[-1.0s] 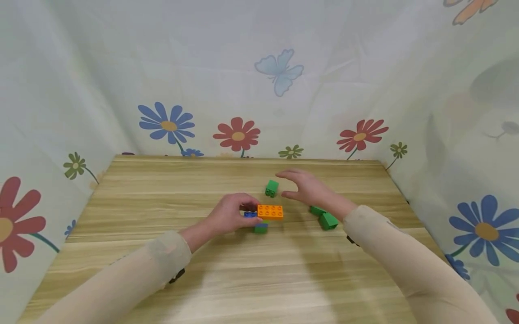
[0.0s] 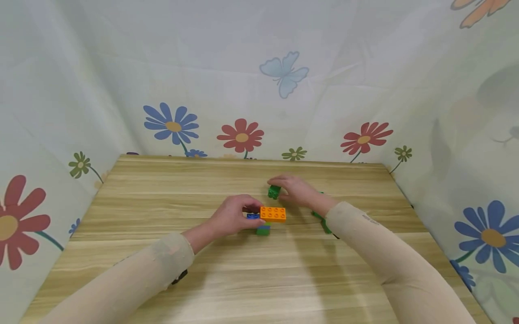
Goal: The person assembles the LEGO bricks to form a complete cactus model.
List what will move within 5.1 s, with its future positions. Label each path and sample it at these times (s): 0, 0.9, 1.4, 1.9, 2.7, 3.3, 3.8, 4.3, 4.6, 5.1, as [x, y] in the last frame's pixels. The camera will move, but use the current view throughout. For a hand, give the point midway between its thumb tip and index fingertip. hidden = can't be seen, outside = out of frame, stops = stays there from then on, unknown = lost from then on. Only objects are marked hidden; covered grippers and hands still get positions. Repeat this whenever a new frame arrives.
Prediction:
right hand: [268, 189] [273, 194] [272, 190] [269, 194] [275, 193] [275, 198] stops

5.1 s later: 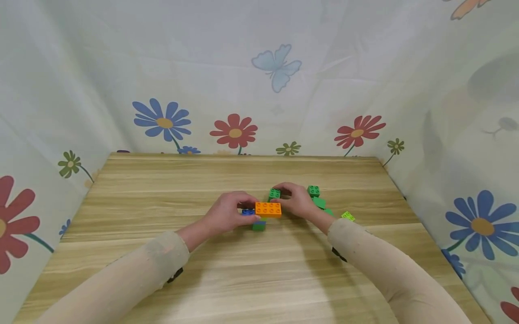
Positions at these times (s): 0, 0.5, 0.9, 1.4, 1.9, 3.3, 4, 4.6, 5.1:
green square LEGO brick: [274, 195] [278, 191] [283, 189] [283, 199] stops
right hand: [267, 194] [271, 189] [274, 189] [274, 199] [275, 203] [274, 205] [272, 206] [272, 205] [278, 202]

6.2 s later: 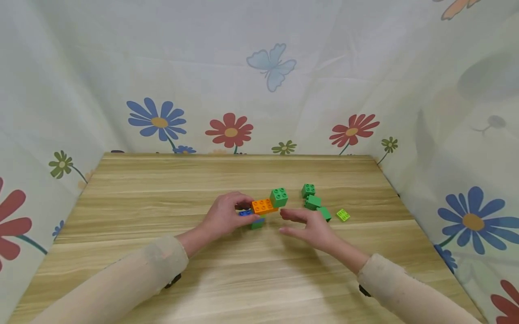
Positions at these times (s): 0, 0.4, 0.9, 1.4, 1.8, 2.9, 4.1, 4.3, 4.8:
right hand: [275, 219] [269, 221] [269, 220] [283, 215] [296, 211] [296, 215] [321, 211] [326, 211] [333, 211]

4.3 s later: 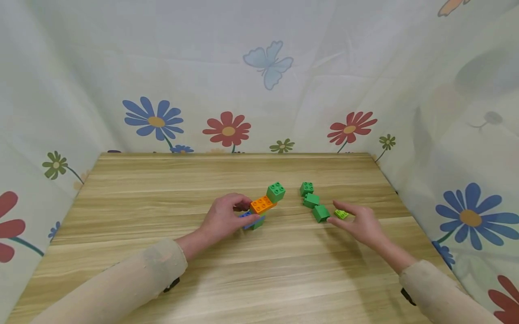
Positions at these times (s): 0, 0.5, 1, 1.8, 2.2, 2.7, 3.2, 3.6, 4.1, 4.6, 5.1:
right hand: [324, 209] [331, 209] [336, 209] [334, 209] [334, 210] [334, 209] [330, 205] [310, 201] [281, 192] [268, 190] [267, 188]

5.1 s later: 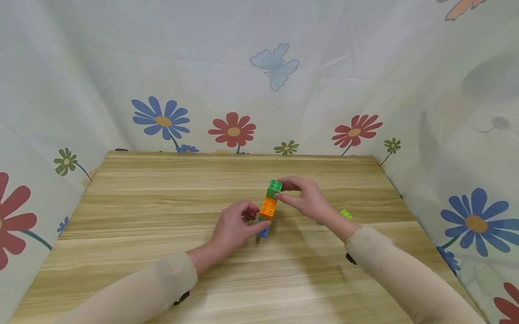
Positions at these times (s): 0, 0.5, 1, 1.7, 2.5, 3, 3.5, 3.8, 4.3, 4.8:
orange, blue and green LEGO assembly: [267, 213] [269, 214] [269, 215] [268, 215] [266, 206] [265, 201] stops
green square LEGO brick: [274, 188] [270, 189] [268, 190] [265, 190] [259, 183] [257, 178] stops
left hand: [260, 217] [256, 217] [262, 217] [264, 218] [262, 209] [260, 204] stops
right hand: [270, 189] [267, 188] [264, 187] [263, 187] [289, 191] [311, 197] [335, 203] [340, 209] stops

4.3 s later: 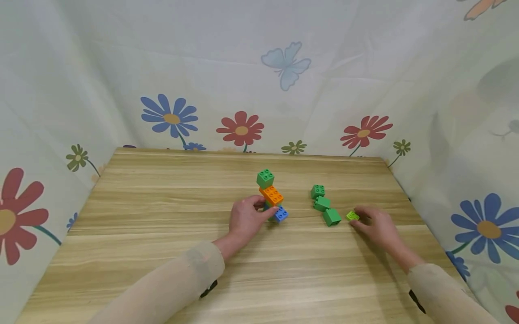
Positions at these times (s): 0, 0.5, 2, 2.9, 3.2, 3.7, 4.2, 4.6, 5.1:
small lime green LEGO plate: [352, 216] [352, 214] [287, 211] stops
right hand: [345, 214] [344, 212] [281, 211] stops

